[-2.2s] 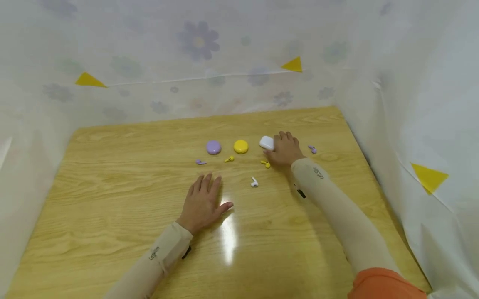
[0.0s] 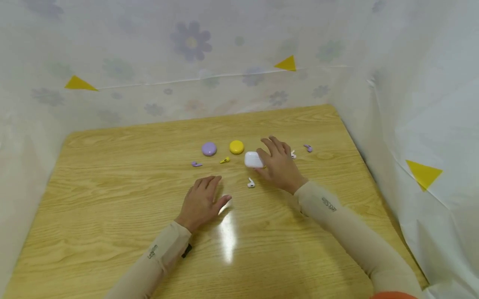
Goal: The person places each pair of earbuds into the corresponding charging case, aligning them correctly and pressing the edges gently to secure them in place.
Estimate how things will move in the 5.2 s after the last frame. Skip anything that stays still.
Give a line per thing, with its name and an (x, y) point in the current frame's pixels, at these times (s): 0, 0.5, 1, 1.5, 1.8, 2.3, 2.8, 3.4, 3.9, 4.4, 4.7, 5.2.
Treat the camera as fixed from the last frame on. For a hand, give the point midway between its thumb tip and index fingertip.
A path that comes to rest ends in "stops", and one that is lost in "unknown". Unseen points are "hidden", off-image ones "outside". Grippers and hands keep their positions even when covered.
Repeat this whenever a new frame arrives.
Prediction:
white charging case: (254, 159) (247, 175) (245, 186) (244, 187) (244, 188) (244, 189) (242, 189) (242, 189) (243, 188) stops
left hand: (227, 187) (233, 184) (241, 189) (242, 192) (242, 193) (243, 194) (239, 193) stops
right hand: (259, 161) (253, 176) (251, 186) (250, 188) (250, 189) (250, 190) (259, 181) (251, 190) (251, 187) (251, 183) (251, 180) (254, 171)

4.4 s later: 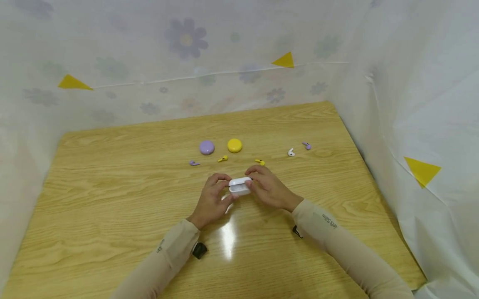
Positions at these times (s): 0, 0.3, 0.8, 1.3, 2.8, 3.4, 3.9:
right hand: (249, 182) (249, 179) (252, 170) (256, 175) (251, 183) stops

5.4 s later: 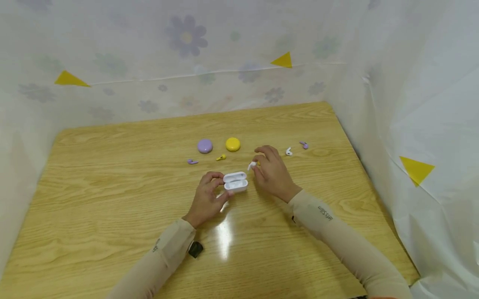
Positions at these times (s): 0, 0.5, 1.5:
white earbud: (251, 165) (238, 173) (228, 186)
right hand: (256, 164) (242, 173) (232, 185)

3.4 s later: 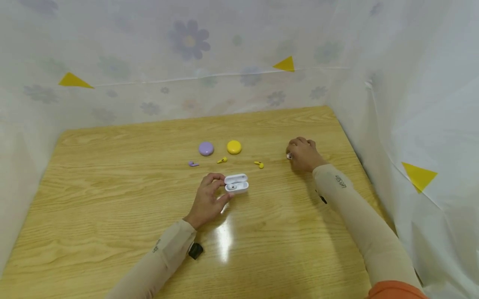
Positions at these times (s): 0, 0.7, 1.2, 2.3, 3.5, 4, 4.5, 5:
white earbud: (289, 156) (283, 160) (283, 161) (250, 169) (242, 183) stops
right hand: (291, 157) (287, 159) (285, 162) (253, 171) (245, 183) stops

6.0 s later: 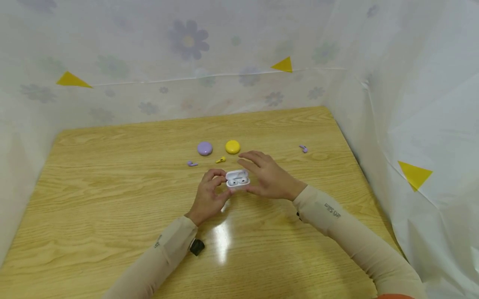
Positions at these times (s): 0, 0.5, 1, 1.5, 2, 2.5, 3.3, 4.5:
white charging case: (238, 180) (238, 180) (238, 181) (238, 181) (237, 180) (236, 180) (244, 159) (253, 144)
right hand: (243, 176) (244, 179) (244, 180) (245, 180) (244, 180) (243, 179) (249, 159) (257, 144)

